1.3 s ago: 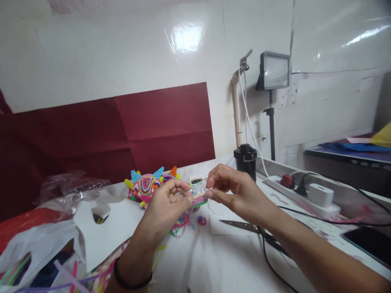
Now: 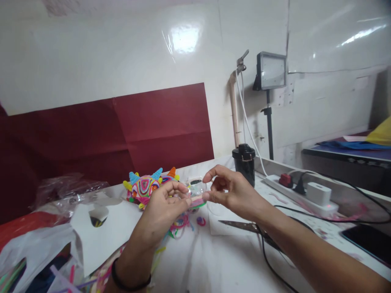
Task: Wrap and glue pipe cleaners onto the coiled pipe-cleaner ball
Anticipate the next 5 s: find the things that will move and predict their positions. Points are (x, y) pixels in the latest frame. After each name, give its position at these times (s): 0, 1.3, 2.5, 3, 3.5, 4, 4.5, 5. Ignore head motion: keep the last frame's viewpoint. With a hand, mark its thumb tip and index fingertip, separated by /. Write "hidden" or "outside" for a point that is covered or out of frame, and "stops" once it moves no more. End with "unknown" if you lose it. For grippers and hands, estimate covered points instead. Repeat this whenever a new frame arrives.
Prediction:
clear plastic ball with coiled multicolored pipe cleaners: (197, 197) (201, 198) (209, 201) (208, 206) (212, 210) (207, 208) (199, 200) (198, 199)
left hand: (195, 199)/(185, 193) (194, 199)/(187, 194) (198, 202)/(195, 195) (204, 200)/(202, 192) (212, 211)/(204, 205) (208, 207)/(201, 201) (197, 198)/(190, 194) (195, 195)/(188, 192)
right hand: (202, 196)/(205, 185) (207, 198)/(206, 189) (213, 197)/(216, 193) (209, 204)/(216, 200) (206, 211)/(213, 205) (205, 208)/(205, 199) (207, 193)/(209, 193) (205, 190)/(211, 196)

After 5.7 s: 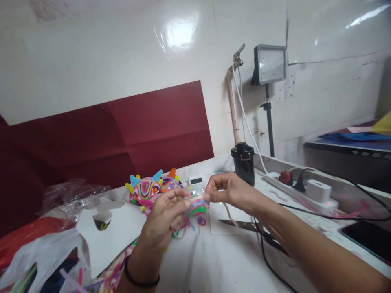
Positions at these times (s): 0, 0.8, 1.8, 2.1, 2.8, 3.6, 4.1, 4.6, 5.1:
clear plastic ball with coiled multicolored pipe cleaners: (197, 203) (199, 203) (204, 211) (201, 211) (202, 208) (206, 207) (204, 210) (200, 206) (196, 204)
left hand: (193, 201)/(186, 196) (196, 202)/(189, 198) (204, 207)/(200, 201) (202, 209)/(195, 203) (203, 205)/(190, 202) (198, 200)/(197, 197) (206, 208)/(201, 202) (199, 204)/(192, 199) (194, 200)/(186, 196)
right hand: (201, 199)/(209, 198) (205, 202)/(204, 191) (203, 214)/(205, 198) (202, 216)/(202, 198) (205, 207)/(204, 194) (208, 206)/(211, 186) (202, 212)/(207, 189) (204, 202)/(205, 191) (203, 196)/(207, 197)

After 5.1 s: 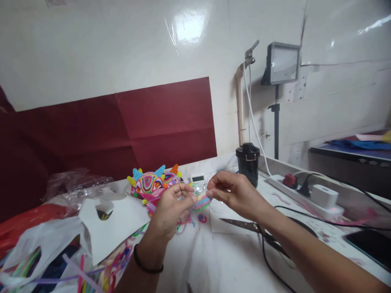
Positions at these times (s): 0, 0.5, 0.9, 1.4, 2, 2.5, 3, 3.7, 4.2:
left hand: (199, 196)/(190, 191) (199, 196)/(190, 191) (199, 196)/(189, 191) (197, 196)/(188, 192) (196, 199)/(188, 195) (199, 199)/(192, 194) (205, 198)/(205, 188) (206, 206)/(200, 203) (204, 201)/(196, 199)
right hand: (208, 192)/(212, 194) (208, 191)/(209, 197) (210, 192)/(210, 193) (212, 195)/(212, 190) (213, 202)/(204, 186) (216, 203)/(210, 187) (212, 203)/(210, 188) (207, 207)/(206, 196) (208, 202)/(208, 193)

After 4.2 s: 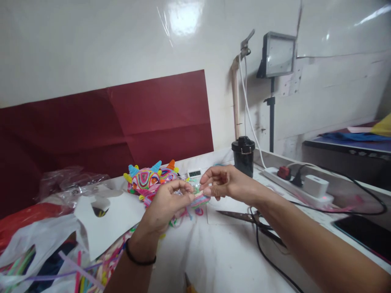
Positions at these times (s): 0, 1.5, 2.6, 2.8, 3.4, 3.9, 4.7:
right hand: (202, 194)/(202, 186) (201, 187)/(201, 190) (200, 190)/(199, 197) (200, 192)/(203, 193) (199, 194)/(203, 189) (204, 194)/(203, 186) (209, 196)/(210, 190)

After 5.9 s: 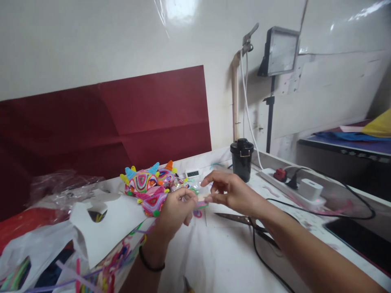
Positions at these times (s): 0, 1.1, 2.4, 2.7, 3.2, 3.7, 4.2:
clear plastic ball with coiled multicolored pipe cleaners: (200, 199) (199, 192) (198, 188) (198, 188) (199, 189) (202, 192) (204, 193)
left hand: (200, 198)/(195, 201) (196, 187)/(192, 191) (192, 184)/(188, 187) (191, 184)/(187, 188) (190, 184)/(186, 189) (192, 187)/(188, 192) (188, 182)/(196, 185)
right hand: (205, 199)/(202, 190) (207, 185)/(208, 190) (207, 181)/(210, 186) (209, 181)/(211, 186) (206, 184)/(211, 182) (211, 189)/(208, 176) (214, 189)/(215, 175)

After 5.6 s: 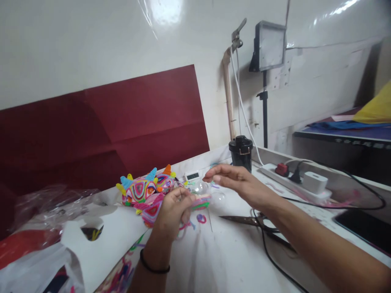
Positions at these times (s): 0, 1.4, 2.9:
clear plastic ball with coiled multicolored pipe cleaners: (199, 196) (136, 182) (198, 193)
yellow hot glue gun: hidden outside (288, 245)
left hand: (197, 195)/(190, 199) (121, 185)/(119, 201) (194, 199)/(187, 201)
right hand: (211, 180)/(209, 181) (266, 275)/outside (301, 273)/(263, 220)

